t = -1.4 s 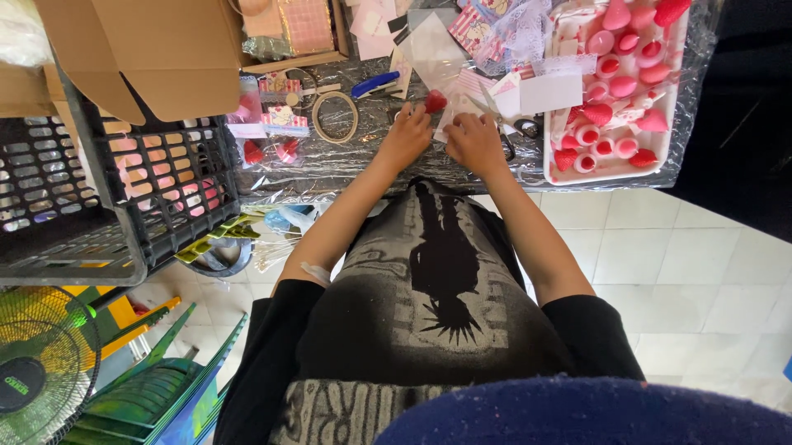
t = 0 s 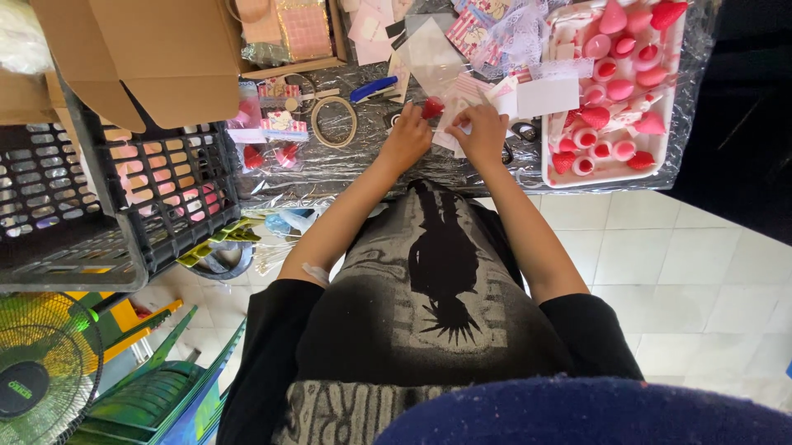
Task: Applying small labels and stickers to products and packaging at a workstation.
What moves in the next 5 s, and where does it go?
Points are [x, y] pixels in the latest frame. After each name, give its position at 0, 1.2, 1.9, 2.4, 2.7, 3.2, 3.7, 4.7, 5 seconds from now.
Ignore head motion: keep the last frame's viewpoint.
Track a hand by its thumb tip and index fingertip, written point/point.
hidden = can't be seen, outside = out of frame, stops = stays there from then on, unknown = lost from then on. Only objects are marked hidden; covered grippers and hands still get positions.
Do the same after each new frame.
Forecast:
small clear bag with red item: [433, 108] [421, 94] [409, 80] [364, 93] [355, 96] [366, 99] [389, 109] [403, 113] [405, 114]
black @ label card: hidden [389, 137] [389, 137] [389, 137] [381, 139] [425, 89] [438, 89] [406, 85] [405, 83]
left hand: [422, 134]/[418, 129] [413, 84]/[408, 76] [398, 73]/[394, 70] [350, 81]/[348, 78] [339, 85]/[338, 83] [350, 85]/[346, 84] [377, 89]/[375, 90] [394, 92]/[392, 90] [393, 91]/[391, 89]
right hand: [445, 131]/[458, 127] [437, 81]/[440, 76] [428, 52]/[425, 45] [394, 128]/[401, 85] [384, 129]/[394, 96] [440, 85]/[435, 59] [436, 102]/[434, 65] [412, 84]/[417, 71] [411, 82]/[414, 68]

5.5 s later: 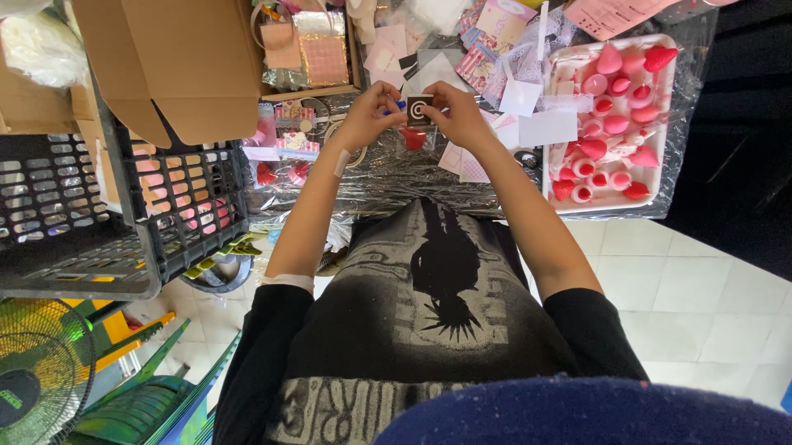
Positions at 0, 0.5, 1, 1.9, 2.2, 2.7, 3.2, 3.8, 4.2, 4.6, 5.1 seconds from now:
left hand: [405, 119]/[399, 100] [413, 126]/[411, 114] [408, 121]/[405, 118] [410, 121]/[406, 115] [409, 120]/[405, 114] [412, 130]/[406, 120] [403, 125]/[403, 126] [409, 131]/[406, 119] stops
right hand: [423, 111]/[426, 98] [424, 110]/[426, 98] [432, 118]/[432, 105] [433, 116]/[434, 110] [430, 119]/[432, 116] [424, 129]/[430, 122] stops

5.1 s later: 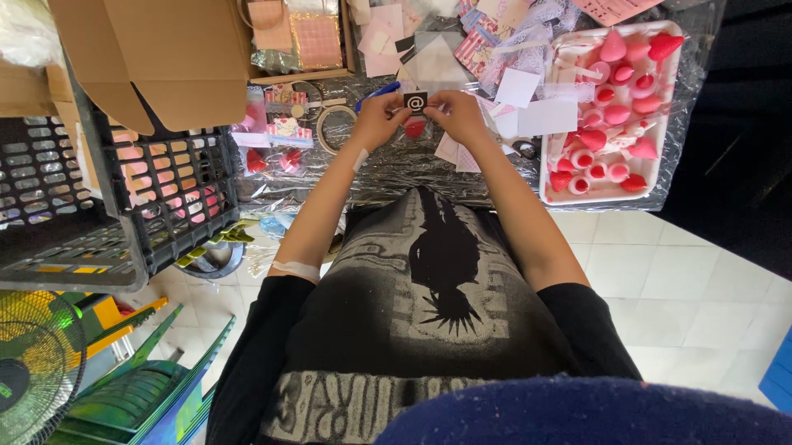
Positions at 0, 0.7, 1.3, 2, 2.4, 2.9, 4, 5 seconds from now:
small clear bag with red item: [415, 126] [416, 125] [418, 122] [409, 108] [357, 112] [364, 122] [380, 135] [379, 128]
black @ label card: [416, 101] [416, 101] [415, 93] [401, 77] [340, 83] [350, 94] [383, 104] [382, 94]
blue stapler: [377, 94] [377, 94] [377, 94] [377, 94] [377, 94] [378, 86] [383, 67] [376, 86]
white card with pink patterned face: [547, 116] [547, 116] [547, 116] [591, 97] [501, 98] [458, 81] stops
left hand: [410, 111]/[407, 102] [412, 110]/[408, 101] [411, 104]/[407, 101] [399, 90]/[397, 82] [343, 98]/[340, 93] [349, 105]/[349, 96] [376, 113]/[373, 109] [378, 104]/[368, 89]
right hand: [426, 112]/[431, 104] [447, 104]/[450, 90] [518, 150]/[527, 132] [587, 113]/[600, 105] [518, 93]/[512, 81] [406, 92]/[393, 75] [400, 44]/[399, 41] [396, 44]/[395, 68]

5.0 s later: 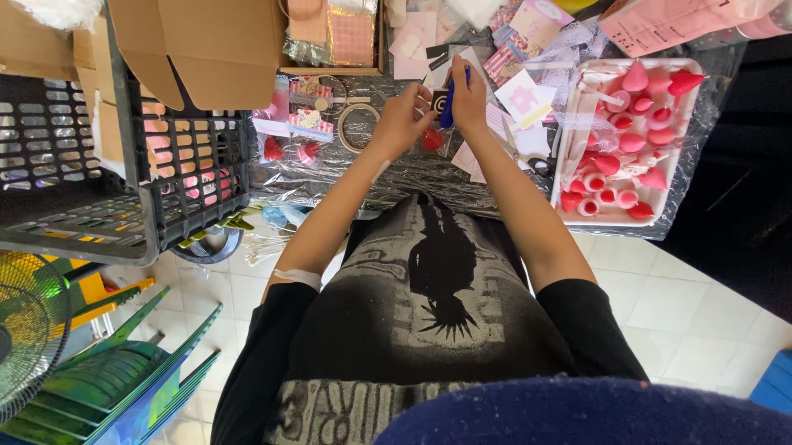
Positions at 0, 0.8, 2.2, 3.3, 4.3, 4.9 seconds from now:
black @ label card: [441, 104] [441, 108] [443, 112] [429, 119] stops
blue stapler: [453, 98] [450, 98] [459, 99] [445, 110] [447, 112] [471, 103]
left hand: [435, 113]/[426, 98] [437, 116]/[428, 108] [435, 122]/[426, 114] [414, 123]/[410, 113] [421, 133]/[419, 121] [419, 130]/[417, 122]
right hand: [458, 57]/[452, 80] [462, 57]/[450, 79] [469, 55]/[459, 75] [430, 130]/[445, 104] [434, 133]/[448, 106] [453, 83]/[464, 86]

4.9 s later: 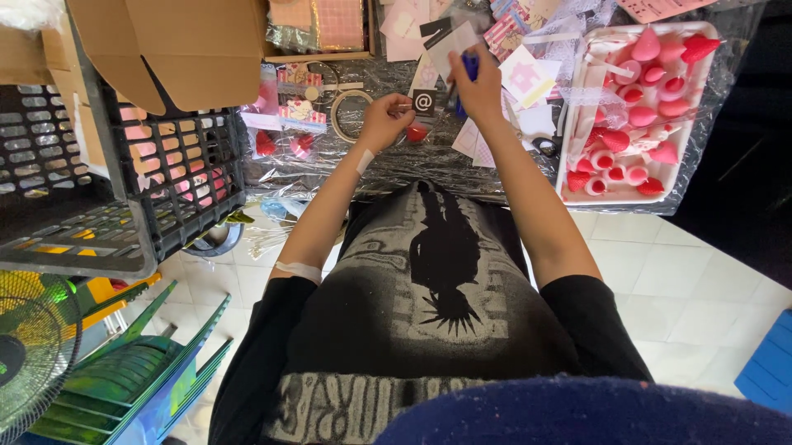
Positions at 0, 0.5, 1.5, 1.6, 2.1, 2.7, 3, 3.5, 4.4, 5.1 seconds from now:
small clear bag with red item: [416, 130] [417, 132] [425, 129] [425, 126] [423, 131] [423, 133] [422, 138] [427, 136] stops
black @ label card: [423, 101] [424, 107] [425, 101] [425, 98] [429, 103] [431, 107] [436, 111] [440, 105] stops
blue stapler: [465, 82] [456, 85] [474, 80] [468, 84] [456, 94] [465, 81] [456, 85] [450, 96] stops
left hand: [413, 113]/[410, 104] [412, 117]/[412, 106] [414, 115]/[412, 107] [415, 113]/[413, 105] [416, 116]/[415, 109] [418, 119]/[416, 108] [425, 122]/[423, 113] [431, 116]/[428, 107] stops
right hand: [446, 61]/[458, 64] [436, 94]/[449, 81] [452, 77]/[465, 77] [443, 99]/[455, 91] [438, 111]/[449, 97] [447, 53]/[458, 65] [471, 34]/[465, 49] [460, 48]/[448, 70] [464, 48]/[452, 70] [466, 52]/[451, 73]

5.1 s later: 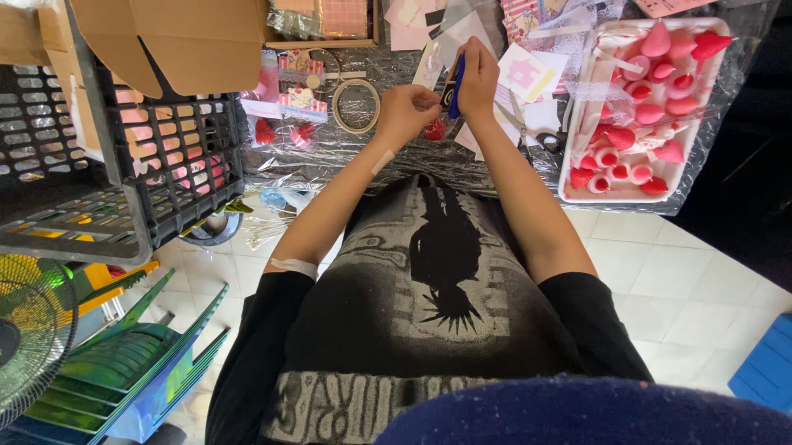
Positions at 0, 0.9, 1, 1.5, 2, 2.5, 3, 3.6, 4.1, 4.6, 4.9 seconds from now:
small clear bag with red item: [436, 127] [440, 129] [440, 128] [425, 122] [408, 104] [412, 92] [420, 104] [428, 102] [447, 87] [443, 81] [433, 85]
black @ label card: [449, 95] [449, 96] [449, 95] [430, 94] [412, 78] [419, 59] [423, 72] [432, 78] [443, 58] [438, 54] [425, 53]
blue stapler: [457, 87] [461, 86] [461, 86] [492, 79] [474, 113] stops
left hand: [438, 107]/[435, 98] [439, 109]/[437, 101] [440, 110]/[437, 101] [417, 109]/[416, 98] [396, 86]/[397, 75] [395, 82]/[400, 67] [400, 85]/[405, 79] [422, 109]/[417, 88] [434, 72]/[432, 56] [430, 66]/[425, 62] [420, 78]/[414, 59]
right hand: [474, 40]/[458, 62] [470, 37]/[457, 63] [468, 37]/[457, 66] [500, 30]/[491, 51] [430, 98]/[439, 75] [437, 72]/[433, 74] [439, 82]/[440, 82] [450, 90]/[447, 82] [464, 67]/[461, 61] [462, 65]/[460, 58] [452, 87]/[461, 60]

